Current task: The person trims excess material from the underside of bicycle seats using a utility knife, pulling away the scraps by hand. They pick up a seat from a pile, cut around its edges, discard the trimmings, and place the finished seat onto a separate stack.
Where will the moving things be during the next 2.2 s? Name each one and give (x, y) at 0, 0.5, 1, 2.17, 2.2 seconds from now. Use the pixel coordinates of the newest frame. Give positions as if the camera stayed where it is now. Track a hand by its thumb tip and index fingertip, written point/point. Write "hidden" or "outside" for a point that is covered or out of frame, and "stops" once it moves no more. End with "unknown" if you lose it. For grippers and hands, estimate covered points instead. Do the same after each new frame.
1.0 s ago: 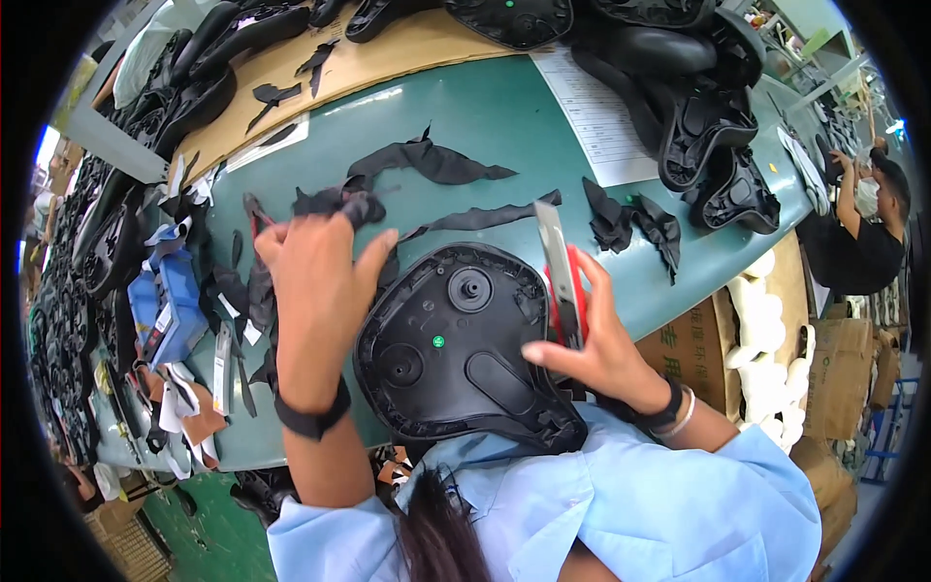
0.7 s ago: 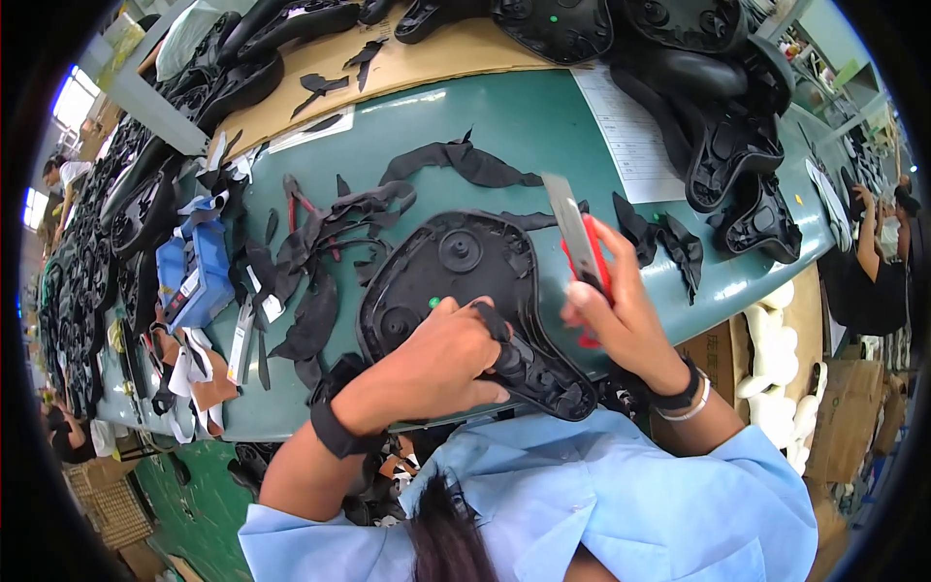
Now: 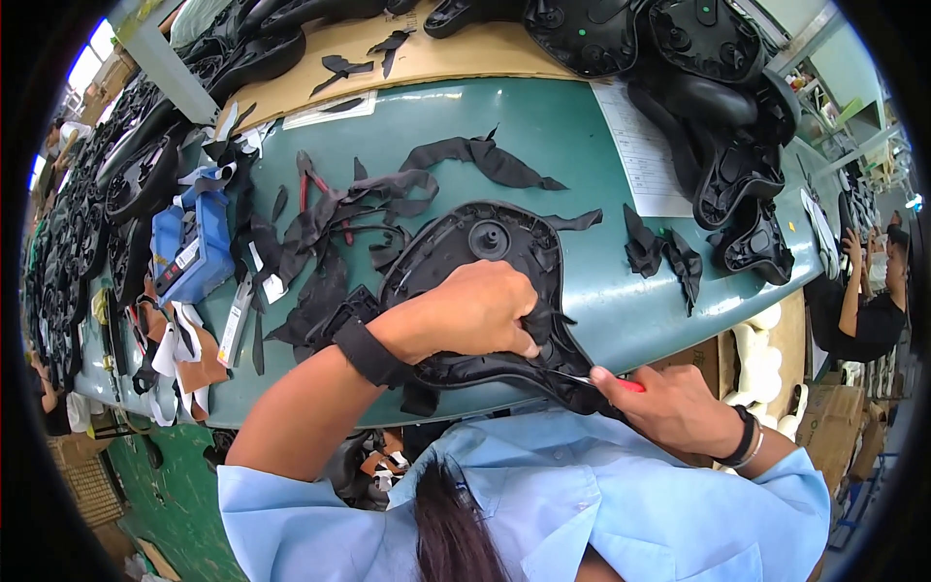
red utility knife: (611, 384) (615, 136) outside (601, 326) (605, 327)
black bicycle seat: (480, 298) (426, 188) hidden hidden hidden
black bicycle seat: (582, 32) (582, 32) (582, 32) (454, 315) (468, 306)
black bicycle seat: hidden outside outside (492, 64) (492, 64)
left hand: (530, 352)/(500, 319) (340, 142)/(330, 177) (426, 66)/(415, 70) (448, 208)/(430, 225) (433, 219)/(414, 240)
right hand: (630, 405)/(591, 374) (588, 167)/(592, 128) outside (609, 348)/(593, 298) (599, 363)/(589, 310)

